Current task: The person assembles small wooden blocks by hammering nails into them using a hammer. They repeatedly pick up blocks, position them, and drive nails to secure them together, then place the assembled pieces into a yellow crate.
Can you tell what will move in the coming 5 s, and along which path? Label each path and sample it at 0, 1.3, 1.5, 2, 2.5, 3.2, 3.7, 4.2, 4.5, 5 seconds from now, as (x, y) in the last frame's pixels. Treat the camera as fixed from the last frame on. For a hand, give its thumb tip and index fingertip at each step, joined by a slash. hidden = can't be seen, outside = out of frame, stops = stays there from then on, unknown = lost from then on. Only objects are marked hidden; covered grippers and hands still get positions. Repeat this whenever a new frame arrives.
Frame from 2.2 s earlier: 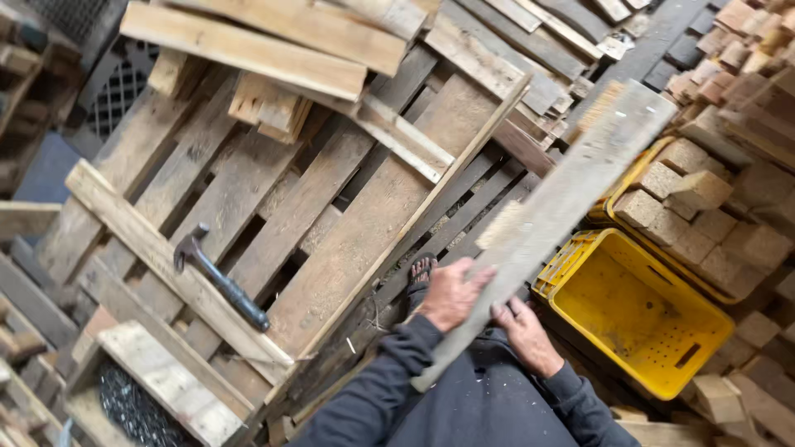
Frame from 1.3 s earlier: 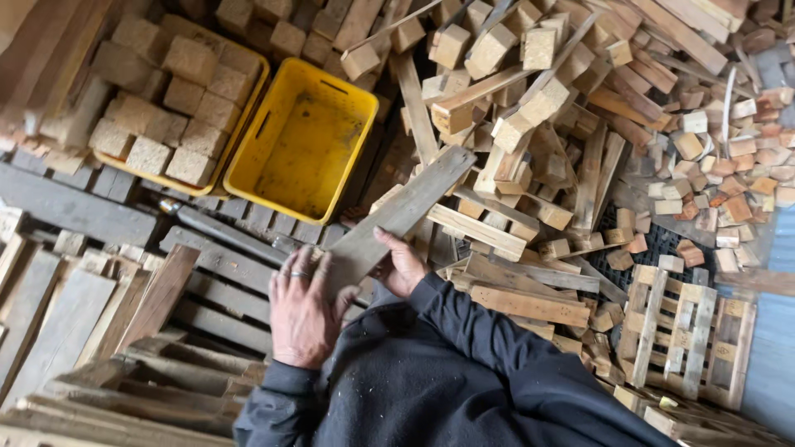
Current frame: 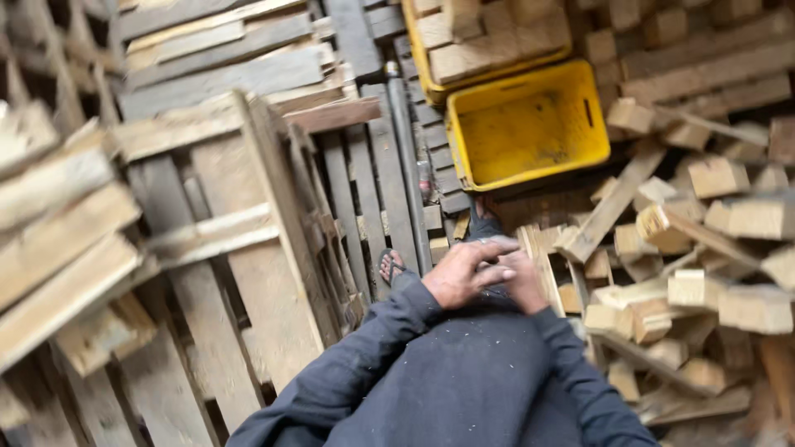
chipboard block: (462, 16) (462, 16) (462, 16) (462, 16) (462, 16) (450, 31) (451, 33) (450, 18) (398, 82) (208, 331)
chipboard block: (520, 1) (520, 1) (520, 1) (520, 1) (520, 1) (493, 25) (479, 16) outside (382, 34) (139, 327)
chipboard block: outside outside outside outside outside outside outside outside (478, 98) (313, 139)
left hand: (510, 274)/(514, 246) (367, 263)/(359, 252) (331, 258)/(325, 246) (357, 218)/(352, 208) (421, 142)/(400, 117) (456, 41)/outside (478, 49)/(474, 4) (469, 29)/outside (389, 58)/(383, 67) (176, 329)/(173, 328)
right hand: (493, 255)/(491, 237) (363, 246)/(361, 243) (398, 199)/(398, 194) (425, 216)/(426, 216) (462, 111)/(472, 105) (487, 44)/(510, 19) (502, 12)/outside (511, 7)/outside (473, 96)/(485, 94) (308, 176)/(299, 144)

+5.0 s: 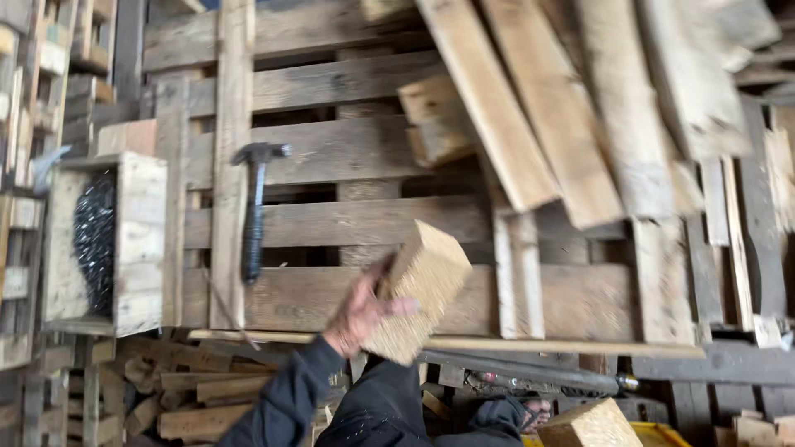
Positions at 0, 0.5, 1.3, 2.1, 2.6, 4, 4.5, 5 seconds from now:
chipboard block: (400, 325) (297, 115) (269, 86) hidden hidden hidden hidden hidden
chipboard block: (431, 264) (328, 77) (320, 30) (337, 53) (329, 79) (322, 67) hidden hidden
chipboard block: (590, 426) (399, 272) (354, 107) (354, 56) (361, 61) (358, 50) hidden hidden
left hand: (416, 308)/(412, 249) (320, 94)/(314, 79) (268, 58)/(263, 64) (349, 71)/(358, 21) (328, 124)/(310, 35) (334, 106)/(311, 38) unknown
right hand: (543, 399)/(581, 383) (400, 328)/(460, 273) (371, 173)/(409, 96) (383, 107)/(368, 37) (388, 113)/(371, 43) (371, 93)/(349, 30) (380, 389)/(394, 369) outside

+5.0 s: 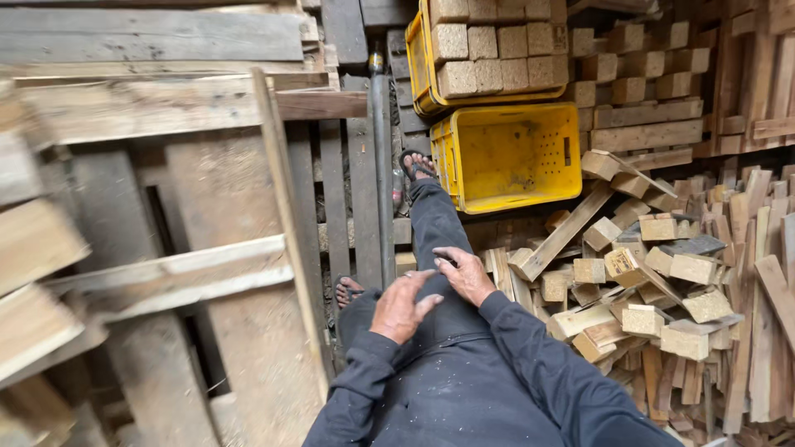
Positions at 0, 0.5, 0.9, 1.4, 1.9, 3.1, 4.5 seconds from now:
row of three chipboard blocks: (451, 42) (451, 42) (448, 48) (445, 58) (444, 56) outside outside
left hand: (436, 298)/(427, 270) (418, 158)/(396, 139) (460, 32)/outside (463, 9)/(442, 1) (458, 57)/(429, 29) outside outside
right hand: (435, 258)/(432, 246) (457, 134)/(451, 139) (465, 85)/(453, 102) (468, 93)/(442, 104) (490, 78)/(469, 80) outside (201, 438)/(186, 429)

